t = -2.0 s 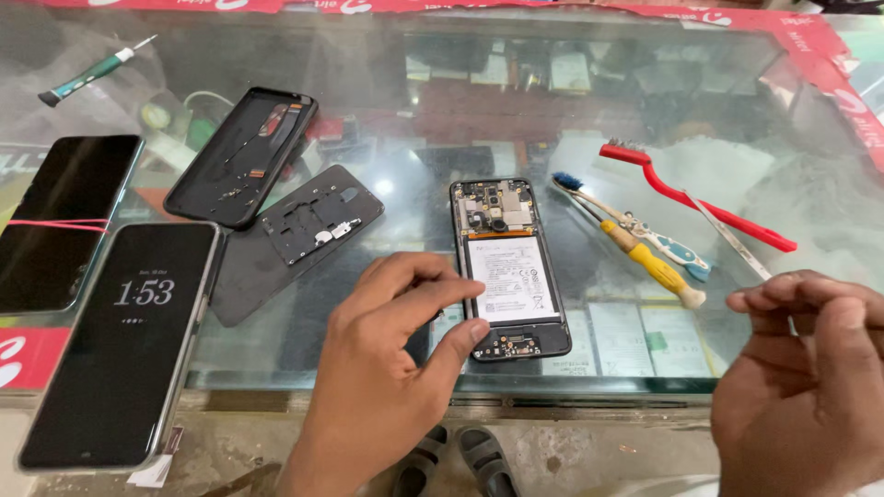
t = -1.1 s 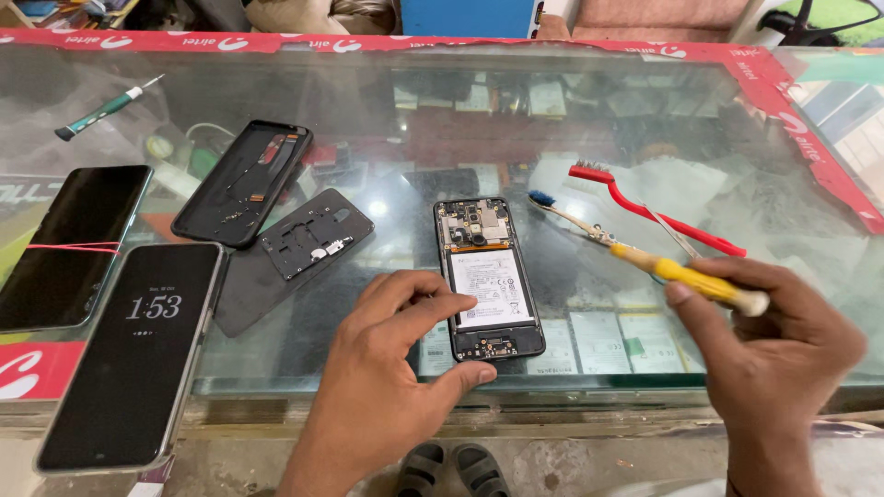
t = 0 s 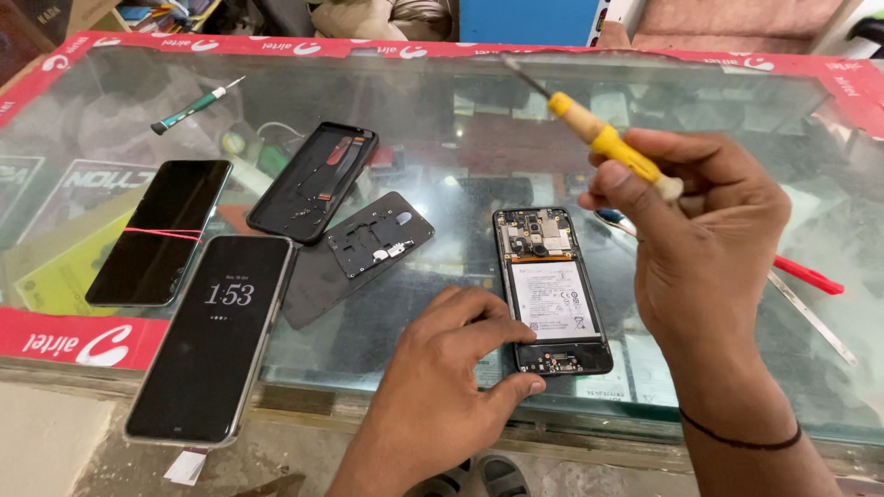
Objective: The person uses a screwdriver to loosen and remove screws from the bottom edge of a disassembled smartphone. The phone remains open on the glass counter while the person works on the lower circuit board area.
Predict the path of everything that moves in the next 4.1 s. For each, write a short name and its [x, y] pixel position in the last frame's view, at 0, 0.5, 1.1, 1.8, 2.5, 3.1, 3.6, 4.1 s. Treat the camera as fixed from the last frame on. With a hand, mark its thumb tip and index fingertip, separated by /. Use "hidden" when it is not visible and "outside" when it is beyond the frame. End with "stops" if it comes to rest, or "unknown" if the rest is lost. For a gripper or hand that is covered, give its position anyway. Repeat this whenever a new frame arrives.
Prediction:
yellow screwdriver: [594, 131] [651, 206] [697, 276] [674, 268] stops
green precision screwdriver: [197, 105] [197, 105] [214, 108] [465, 220] [697, 322] [678, 324] stops
left hand: [531, 390]/[523, 342] [491, 377]/[486, 292] [188, 112]/[193, 97] [398, 379]/[408, 352] [529, 386]/[513, 371] [531, 399]/[524, 370] stops
right hand: [619, 171]/[633, 143] [658, 241]/[698, 229] [701, 301]/[736, 305] [676, 313]/[723, 278] [674, 330]/[666, 312] [650, 336]/[644, 327] stops

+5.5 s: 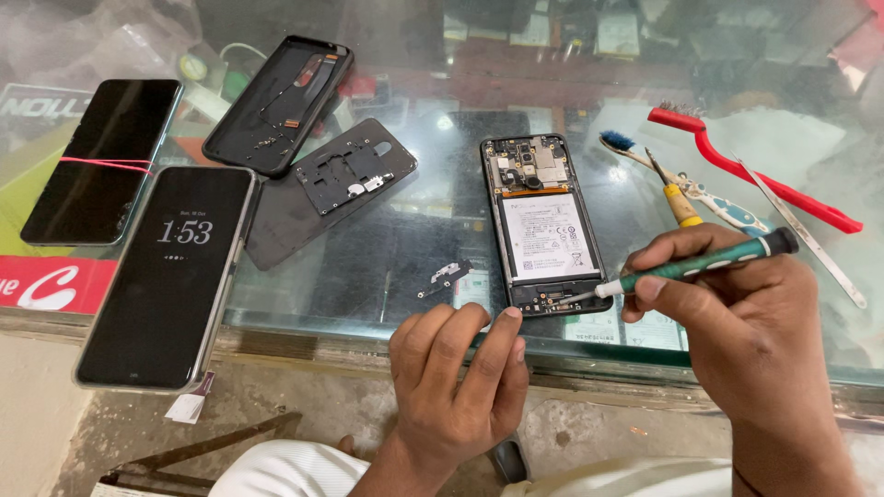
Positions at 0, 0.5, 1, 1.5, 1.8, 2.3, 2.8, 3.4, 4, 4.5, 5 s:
green precision screwdriver: [685, 269] [688, 272] [691, 275] [692, 281] [691, 283] [691, 287] [693, 292] [697, 302] [700, 314] [708, 350] [679, 386]
right hand: [645, 282]/[644, 265] [651, 288]/[647, 268] [651, 295]/[651, 269] [650, 304]/[652, 276] [650, 307]/[652, 279] [650, 309]/[653, 280] [655, 312]/[653, 285] [660, 325]/[659, 291] [655, 335]/[661, 305] [668, 352]/[690, 339] [637, 380]/[661, 373]

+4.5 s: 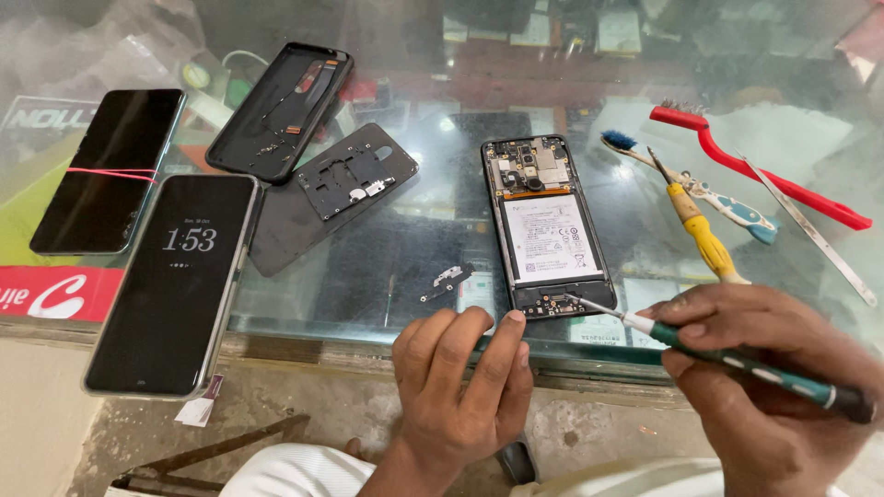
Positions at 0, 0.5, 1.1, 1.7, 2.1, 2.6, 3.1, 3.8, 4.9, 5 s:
green precision screwdriver: [711, 352] [682, 390] [671, 390] stops
left hand: [522, 348]/[517, 315] [523, 349]/[518, 318] [524, 347]/[520, 314] [523, 347]/[519, 316] [523, 348]/[519, 316] [538, 359]/[542, 317] [542, 360]/[545, 316] [542, 360]/[542, 316] stops
right hand: [671, 355]/[693, 342] [640, 383]/[664, 376] [633, 381]/[652, 374] [632, 387]/[650, 377] [629, 391]/[644, 381] [632, 391]/[645, 381] [630, 392]/[642, 381] [636, 391]/[646, 383] [634, 389]/[655, 372] [634, 388]/[655, 375]

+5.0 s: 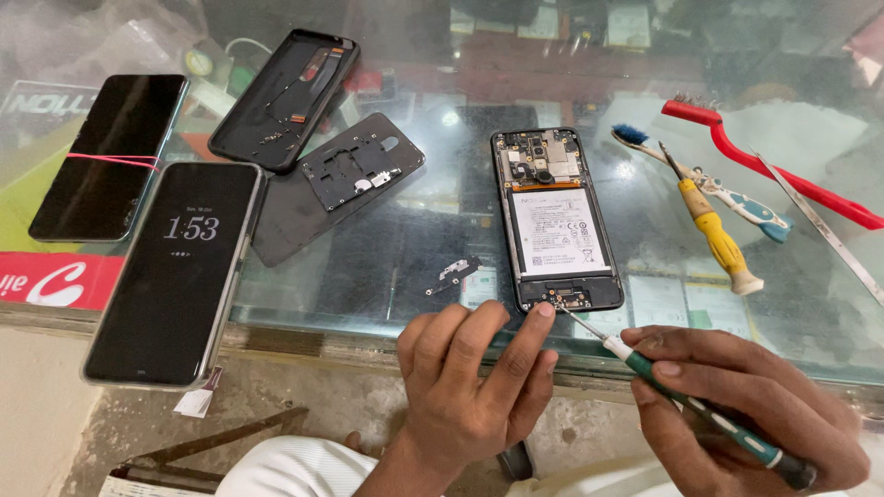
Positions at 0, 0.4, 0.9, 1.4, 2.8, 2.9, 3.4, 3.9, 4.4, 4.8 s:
green precision screwdriver: [678, 391] [674, 391] [674, 392] [674, 392] [686, 391] [687, 391] [696, 385] [712, 376] [736, 335] [753, 227]
left hand: [551, 354]/[544, 308] [550, 356]/[546, 310] [549, 354]/[547, 309] [548, 356]/[546, 305] [549, 355]/[550, 312] [549, 355]/[550, 312] [546, 355]/[563, 314] [549, 353]/[555, 306] [552, 353]/[544, 303] [552, 354]/[535, 304]
right hand: [639, 386]/[662, 373] [635, 379]/[660, 369] [635, 382]/[657, 373] [635, 383]/[655, 374] [647, 387]/[667, 371] [650, 388]/[669, 369] [658, 386]/[686, 363] [671, 365]/[701, 359] [714, 335]/[750, 318] [710, 241]/[761, 216]

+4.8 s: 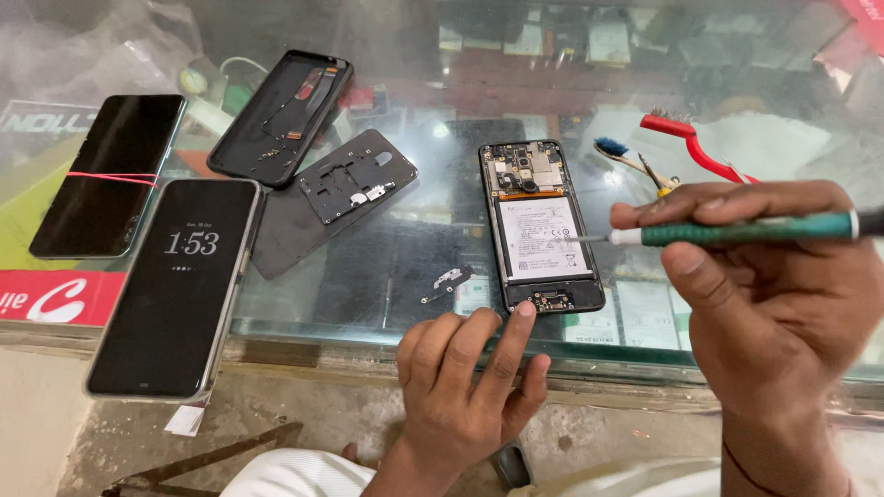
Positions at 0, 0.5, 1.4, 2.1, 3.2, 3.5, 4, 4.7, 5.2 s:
green precision screwdriver: [718, 232] [666, 212] [621, 227] [621, 228] [650, 224] [669, 239] [658, 232] stops
right hand: [681, 245]/[726, 222] [635, 233]/[789, 146] [597, 266]/[701, 147] [597, 269]/[702, 150] [614, 251]/[740, 163] [639, 259]/[767, 193] [637, 247]/[742, 181] [634, 250]/[736, 179] [631, 250]/[734, 184]

